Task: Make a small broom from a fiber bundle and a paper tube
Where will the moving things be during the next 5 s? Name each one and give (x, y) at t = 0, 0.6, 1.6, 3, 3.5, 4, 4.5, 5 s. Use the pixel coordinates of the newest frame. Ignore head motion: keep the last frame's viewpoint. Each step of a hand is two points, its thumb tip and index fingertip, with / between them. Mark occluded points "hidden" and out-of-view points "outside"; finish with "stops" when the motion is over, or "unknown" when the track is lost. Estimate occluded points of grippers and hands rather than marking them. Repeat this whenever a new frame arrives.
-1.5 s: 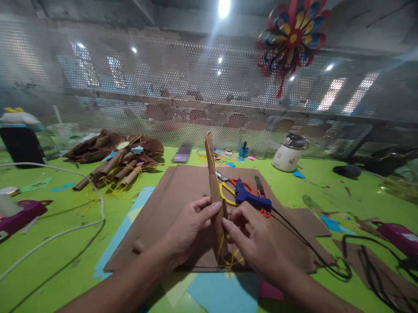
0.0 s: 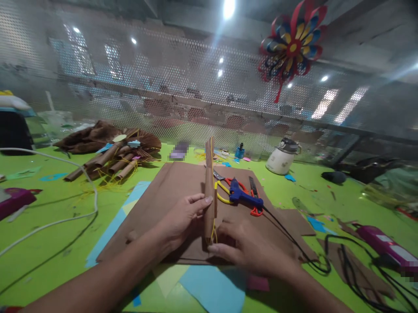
brown paper tube with yellow string: (210, 193) (205, 196) (206, 187) (205, 184) stops
blue hot glue gun: (243, 196) (235, 193) (249, 193) (249, 197) (253, 195) (255, 195) (255, 194) (249, 200)
left hand: (216, 201)/(216, 203) (209, 200)/(208, 204) (207, 194)/(210, 198) (205, 192)/(211, 199) (204, 192)/(211, 198) (205, 193)/(212, 200) (205, 192)/(212, 199) (203, 191)/(210, 196)
right hand: (214, 243)/(217, 246) (243, 203)/(239, 191) (251, 198)/(248, 214) (252, 204)/(251, 219) (255, 205)/(251, 218) (254, 205)/(250, 216) (254, 204)/(251, 216) (250, 210)/(250, 223)

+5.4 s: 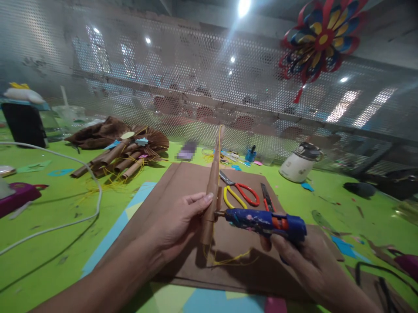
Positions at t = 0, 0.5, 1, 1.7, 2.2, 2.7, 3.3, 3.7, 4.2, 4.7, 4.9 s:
brown paper tube with yellow string: (213, 186) (214, 189) (212, 188) (211, 190) (212, 190) (212, 191) (218, 195) stops
blue hot glue gun: (269, 223) (271, 217) (270, 223) (269, 223) (268, 229) (270, 226) (273, 213) (271, 218) (274, 219) (273, 215) (271, 224)
right hand: (270, 237)/(260, 233) (270, 231)/(263, 236) (270, 237)/(258, 230) (270, 238)/(262, 240) (270, 243)/(264, 245) (271, 241)/(270, 247) (272, 223)/(268, 233) (270, 232)/(267, 240) (273, 231)/(271, 243) (272, 228)/(271, 241) (272, 238)/(270, 245)

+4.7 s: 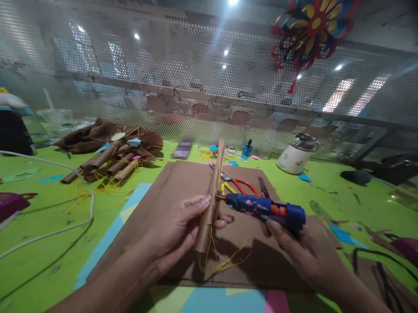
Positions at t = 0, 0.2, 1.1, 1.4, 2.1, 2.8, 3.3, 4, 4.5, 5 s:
brown paper tube with yellow string: (214, 194) (211, 192) (214, 192) (215, 192) (215, 193) (213, 190) (213, 191) (222, 201) (226, 207) (226, 205)
blue hot glue gun: (269, 210) (267, 219) (274, 209) (276, 210) (277, 211) (279, 211) hidden hidden (248, 210) (248, 210)
left hand: (212, 203)/(223, 203) (211, 203)/(219, 202) (213, 202)/(222, 206) (213, 201)/(220, 208) (213, 202)/(219, 211) (212, 201)/(216, 206) (214, 203)/(220, 204) (220, 213)/(225, 217) (223, 218)/(230, 225) (222, 214)/(231, 221)
right hand: (268, 224)/(268, 237) (269, 234)/(267, 241) (270, 221)/(260, 219) (272, 223)/(266, 227) unknown

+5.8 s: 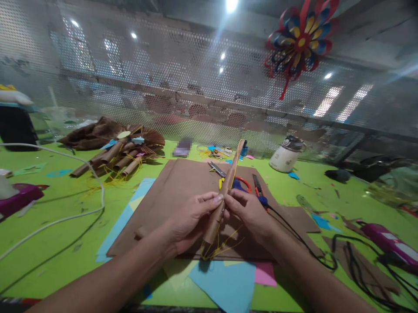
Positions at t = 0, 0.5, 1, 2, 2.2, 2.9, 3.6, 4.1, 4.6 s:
brown paper tube with yellow string: (225, 192) (221, 190) (213, 183) (204, 178) (206, 179) (210, 182) (207, 180) (211, 181) (211, 182)
left hand: (223, 200)/(228, 204) (224, 200)/(224, 201) (218, 191)/(218, 191) (212, 185)/(213, 184) (213, 186)/(213, 187) (215, 186)/(219, 186) (214, 188)/(216, 188) (215, 189)/(216, 190) (213, 191)/(214, 193)
right hand: (224, 196)/(224, 208) (230, 199)/(231, 192) (232, 213)/(218, 196) (228, 226)/(211, 200) (229, 223)/(213, 200) (234, 218)/(235, 186) (233, 218)/(233, 185) (233, 199)/(235, 205) (250, 184)/(250, 199)

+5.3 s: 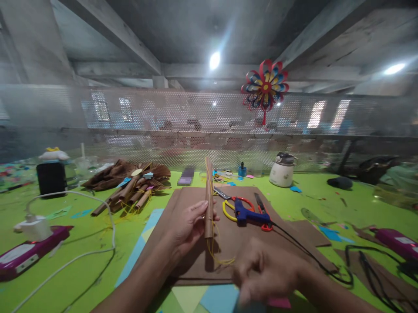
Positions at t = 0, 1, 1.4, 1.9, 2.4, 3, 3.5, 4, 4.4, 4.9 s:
brown paper tube with yellow string: (209, 198) (223, 209) (230, 214) (231, 215) (230, 214) (225, 210) (222, 209) (217, 207) stops
left hand: (209, 203)/(215, 203) (225, 218)/(231, 216) (230, 223)/(238, 221) (230, 222)/(238, 226) (232, 223)/(238, 223) (229, 218)/(232, 217) (226, 215)/(229, 216) stops
right hand: (239, 296)/(258, 297) (233, 212)/(229, 219) (230, 214)/(228, 224) (238, 207)/(228, 217) (229, 214)/(226, 225) (225, 219)/(218, 224) (223, 221)/(216, 216) (238, 213)/(230, 203) (225, 223)/(222, 212) (234, 210)/(232, 206)

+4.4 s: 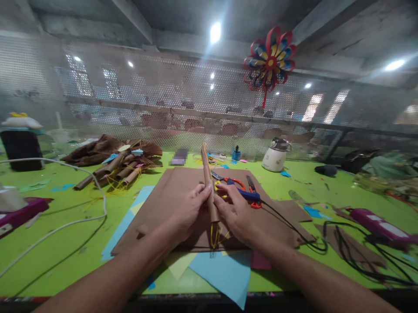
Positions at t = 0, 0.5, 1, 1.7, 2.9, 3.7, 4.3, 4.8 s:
brown paper tube with yellow string: (209, 184) (210, 183) (209, 182) (208, 184) (212, 183) (204, 178) (201, 176) (198, 174)
left hand: (215, 189)/(215, 191) (215, 189)/(218, 190) (211, 187)/(217, 191) (210, 190)/(212, 193) (214, 190)/(220, 190) (205, 184)/(211, 183) (203, 180)/(207, 181) (202, 179)/(205, 181)
right hand: (215, 199)/(213, 189) (225, 187)/(223, 183) (228, 186)/(225, 180) (236, 175)/(240, 190) (223, 187)/(223, 193) (228, 183)/(220, 192) (224, 188)/(219, 190) (228, 184)/(225, 187)

